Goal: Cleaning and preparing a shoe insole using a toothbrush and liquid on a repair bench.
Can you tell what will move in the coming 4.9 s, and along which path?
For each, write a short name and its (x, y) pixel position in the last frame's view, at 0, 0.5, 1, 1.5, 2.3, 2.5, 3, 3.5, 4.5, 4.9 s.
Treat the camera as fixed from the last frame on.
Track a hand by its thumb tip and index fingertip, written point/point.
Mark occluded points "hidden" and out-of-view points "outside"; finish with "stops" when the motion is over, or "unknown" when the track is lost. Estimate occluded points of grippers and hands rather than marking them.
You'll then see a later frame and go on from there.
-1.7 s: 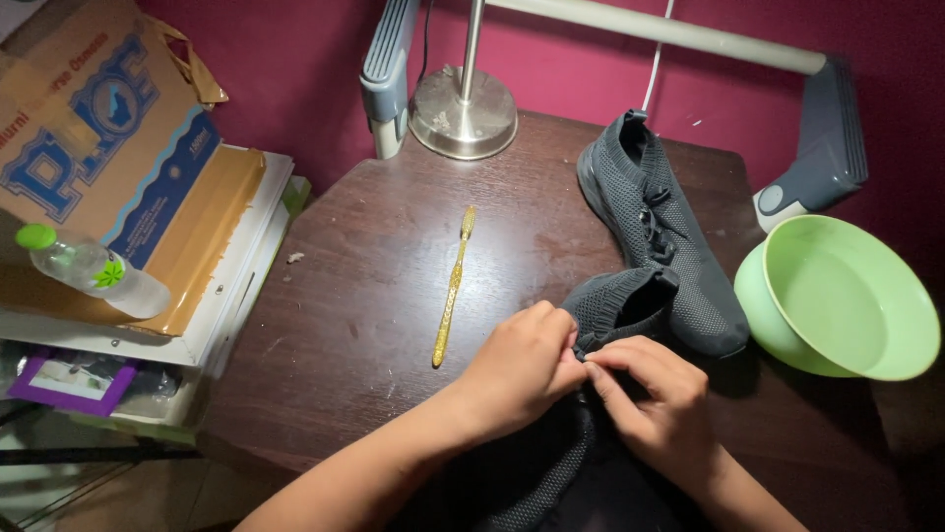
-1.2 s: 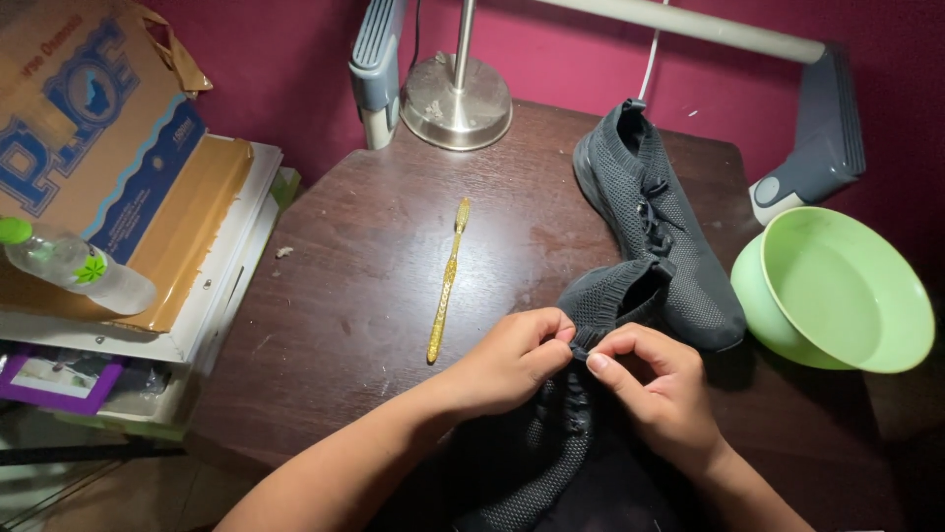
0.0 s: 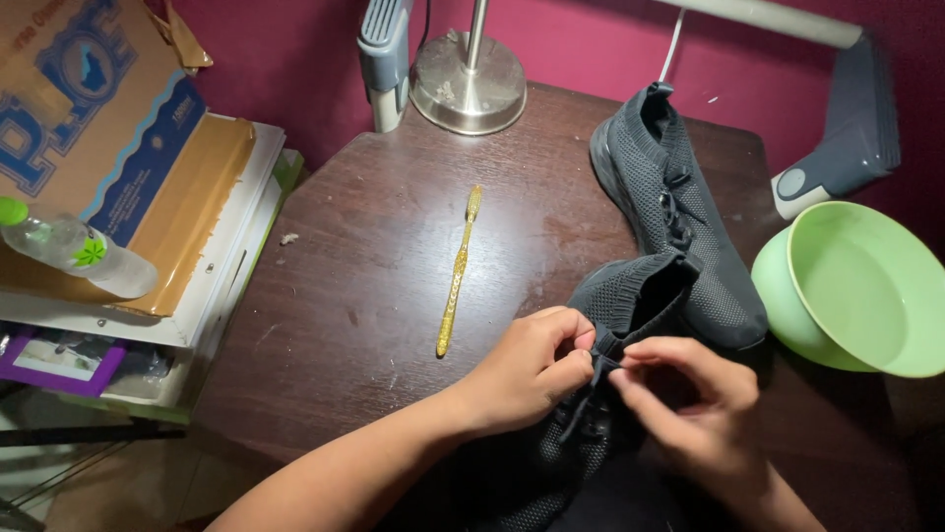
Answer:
black knit sneaker: (579, 406) (588, 397) (581, 403) (583, 410) (588, 404) (588, 403) (590, 396) (588, 404) (579, 387) (583, 392)
left hand: (585, 360)/(575, 361) (597, 404)/(620, 341) (597, 335)/(596, 341) (598, 343)/(602, 338) (597, 327)/(600, 336) (593, 326)/(597, 334) (603, 399)/(611, 323) (607, 384)/(599, 360) (568, 324)/(556, 294) (554, 315)/(559, 263)
right hand: (616, 380)/(627, 356) (657, 362)/(669, 334) (627, 382)/(654, 315) (601, 380)/(657, 315) (634, 373)/(684, 359) (633, 375)/(682, 365) (641, 385)/(639, 366) (661, 415)/(645, 365) (640, 333)/(633, 337) (655, 352)/(641, 341)

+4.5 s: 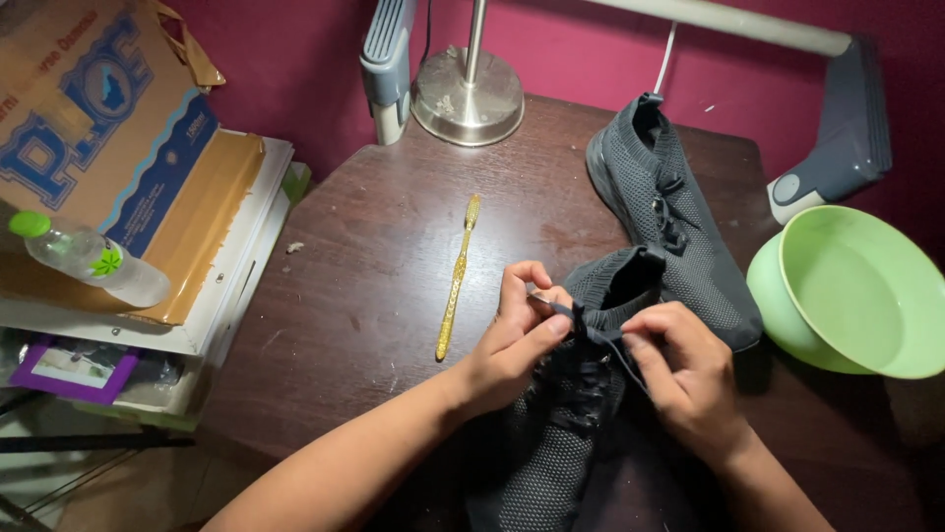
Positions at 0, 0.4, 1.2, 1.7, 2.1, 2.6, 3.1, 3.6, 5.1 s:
black knit sneaker: (573, 384) (576, 388) (580, 382) (579, 388) (576, 391) (578, 386) (573, 386) (571, 383) (584, 303)
left hand: (560, 322)/(549, 293) (547, 314)/(550, 263) (553, 315)/(557, 310) (577, 358)/(564, 316) (559, 353)/(562, 326) (573, 362)/(582, 321) (576, 306)/(586, 235) (551, 297)/(578, 246) (484, 257)/(494, 214)
right hand: (632, 331)/(625, 335) (646, 349)/(633, 339) (651, 322)/(640, 318) (622, 365)/(638, 348) (621, 363)/(636, 359) (617, 344)/(637, 330) (607, 344)/(595, 329) (632, 320)/(607, 318) (805, 401)/(657, 311)

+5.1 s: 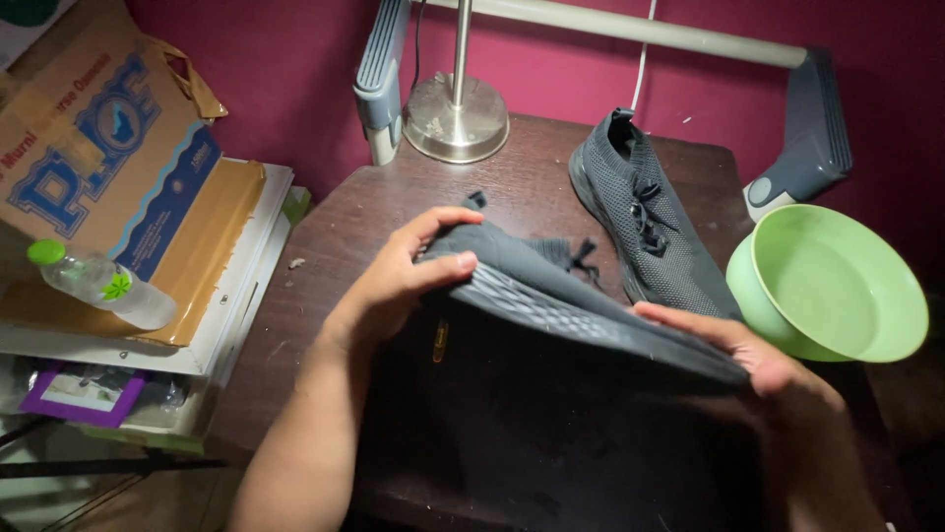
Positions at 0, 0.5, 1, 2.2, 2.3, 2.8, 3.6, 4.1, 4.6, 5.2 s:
black knit sneaker: (569, 303) (556, 174) (515, 176) (559, 326) (559, 330) (555, 330) (555, 316) (559, 293) (554, 301) (564, 374)
black knit sneaker: (650, 225) (650, 225) (650, 225) (650, 225) (650, 225) (583, 191) (560, 180) (571, 180) stops
yellow toothbrush: (442, 334) (442, 334) (478, 295) (785, 283) (698, 232) (565, 211) (634, 218) (678, 304) (667, 348) (641, 386)
left hand: (473, 264)/(482, 224) (341, 197)/(359, 159) (387, 189)/(380, 153) (484, 355)/(507, 281) (485, 359)/(508, 286) (482, 370)/(499, 292) (500, 327)/(503, 241) (497, 308)/(498, 244) (491, 335)/(494, 283) (475, 417)/(503, 303)
right hand: (770, 381)/(639, 310) (542, 305)/(532, 295) (502, 324)/(498, 322) (689, 297)/(751, 316) (649, 258)/(715, 278) (598, 223)/(589, 205) (590, 228)/(605, 192) (648, 300)/(647, 276) (624, 351)/(641, 325) (588, 379)/(554, 349)

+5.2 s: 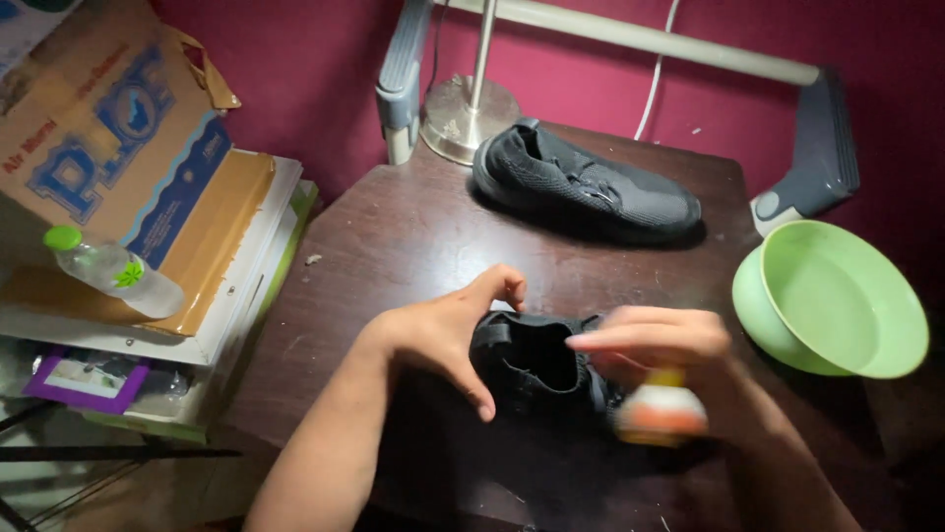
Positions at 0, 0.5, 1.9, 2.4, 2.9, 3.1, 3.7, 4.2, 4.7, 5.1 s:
black knit sneaker: (576, 377) (554, 379) (586, 368) (589, 374) (590, 368) (590, 372) (582, 380) (585, 380) (583, 380) (496, 336)
yellow toothbrush: (664, 392) (489, 234) (511, 290) stops
black insole with yellow underside: hidden hidden hidden hidden hidden hidden (565, 336) (580, 286) (651, 212) (753, 292)
left hand: (490, 416)/(519, 305) (501, 245)/(501, 237) (477, 418)/(524, 323) (474, 412)/(513, 327) (476, 408)/(509, 331) (471, 408)/(509, 329) (468, 406)/(499, 337) (467, 399)/(522, 322) (472, 393)/(509, 320) (422, 315)/(442, 263)
right hand: (605, 383)/(571, 352) (517, 268)/(522, 235) (552, 392)/(523, 348) (549, 392)/(539, 366) (543, 348)/(547, 345) (547, 348)/(548, 354) (566, 352)/(536, 347) (551, 302)/(552, 279) (831, 142)/(886, 114) (936, 279)/(888, 252)

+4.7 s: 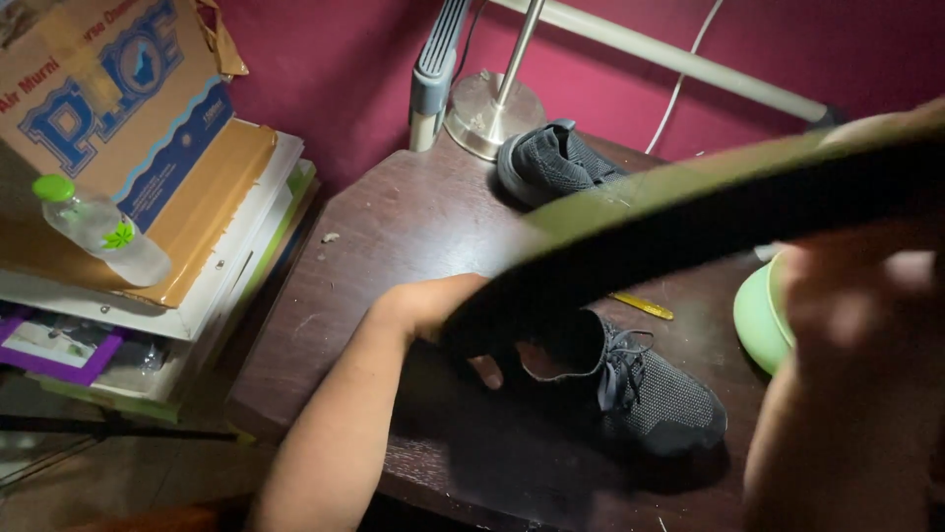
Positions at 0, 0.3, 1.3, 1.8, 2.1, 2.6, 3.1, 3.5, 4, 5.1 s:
black knit sneaker: (602, 381) (520, 331) (387, 187) (375, 238) (384, 220) (373, 215) (497, 258) (574, 265) (580, 269) (580, 269)
yellow toothbrush: (628, 300) (628, 300) (628, 300) (628, 300) (628, 300) (614, 291) (593, 442) (590, 433) (621, 403) (858, 340)
black insole with yellow underside: (694, 222) (766, 309) (563, 371) (560, 374) (556, 371) (551, 370) (559, 379) (556, 380) (562, 376) (572, 392)
left hand: (496, 387)/(530, 318) (449, 305)/(471, 255) (288, 200)/(267, 178) (297, 214)/(282, 213) (297, 191)/(286, 192) (288, 200)/(278, 188) (367, 191)/(395, 175) (513, 193)/(511, 182) (498, 247)/(479, 239) (513, 379)/(510, 337)
right hand: (891, 169)/outside (944, 308)/(905, 280) (657, 385)/(673, 387) (645, 385)/(666, 358) (615, 399)/(632, 359) (602, 298)/(603, 280) (559, 442)/(578, 413) (568, 434)/(553, 399) (591, 410)/(583, 396) (835, 345)/(839, 349)

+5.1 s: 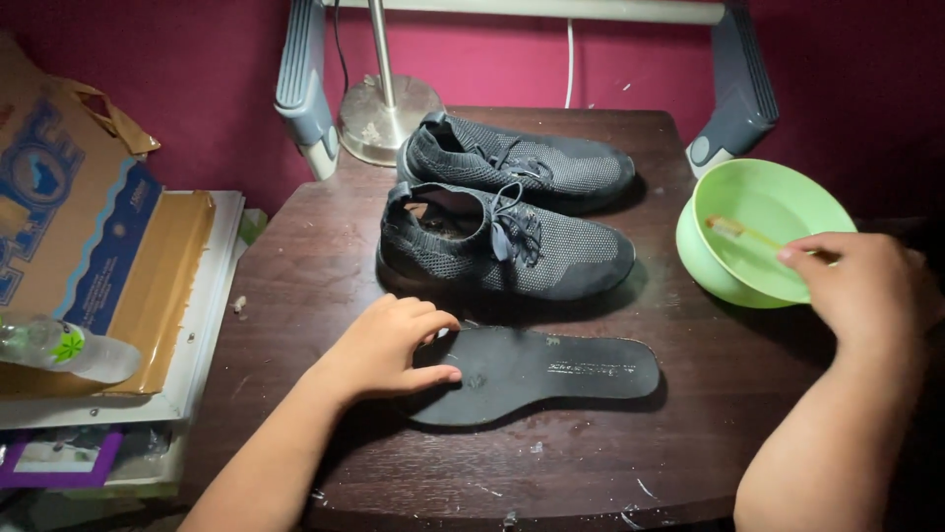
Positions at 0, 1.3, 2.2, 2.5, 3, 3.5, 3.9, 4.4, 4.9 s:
yellow toothbrush: (783, 248) (628, 321) (604, 334) (535, 355) (549, 342) (370, 379) (326, 339) (332, 338) (546, 322)
black insole with yellow underside: (529, 372) (526, 376) (535, 380) (533, 381) (534, 380) (549, 371) (542, 374) (539, 366) (526, 380)
left hand: (461, 377)/(453, 336) (448, 354)/(446, 344) (452, 420)/(460, 346) (451, 424)/(461, 346) (436, 437)/(466, 341) (443, 393)/(470, 333) (444, 370)/(469, 337) (419, 355)/(429, 310) (464, 345)/(461, 327)
right hand: (786, 251)/(794, 253) (621, 338)/(595, 328) (606, 343)/(576, 337) (550, 366)/(523, 356) (555, 368)/(524, 349) (354, 430)/(378, 416) (310, 438)/(294, 428) (335, 350)/(352, 335) (556, 322)/(539, 326)

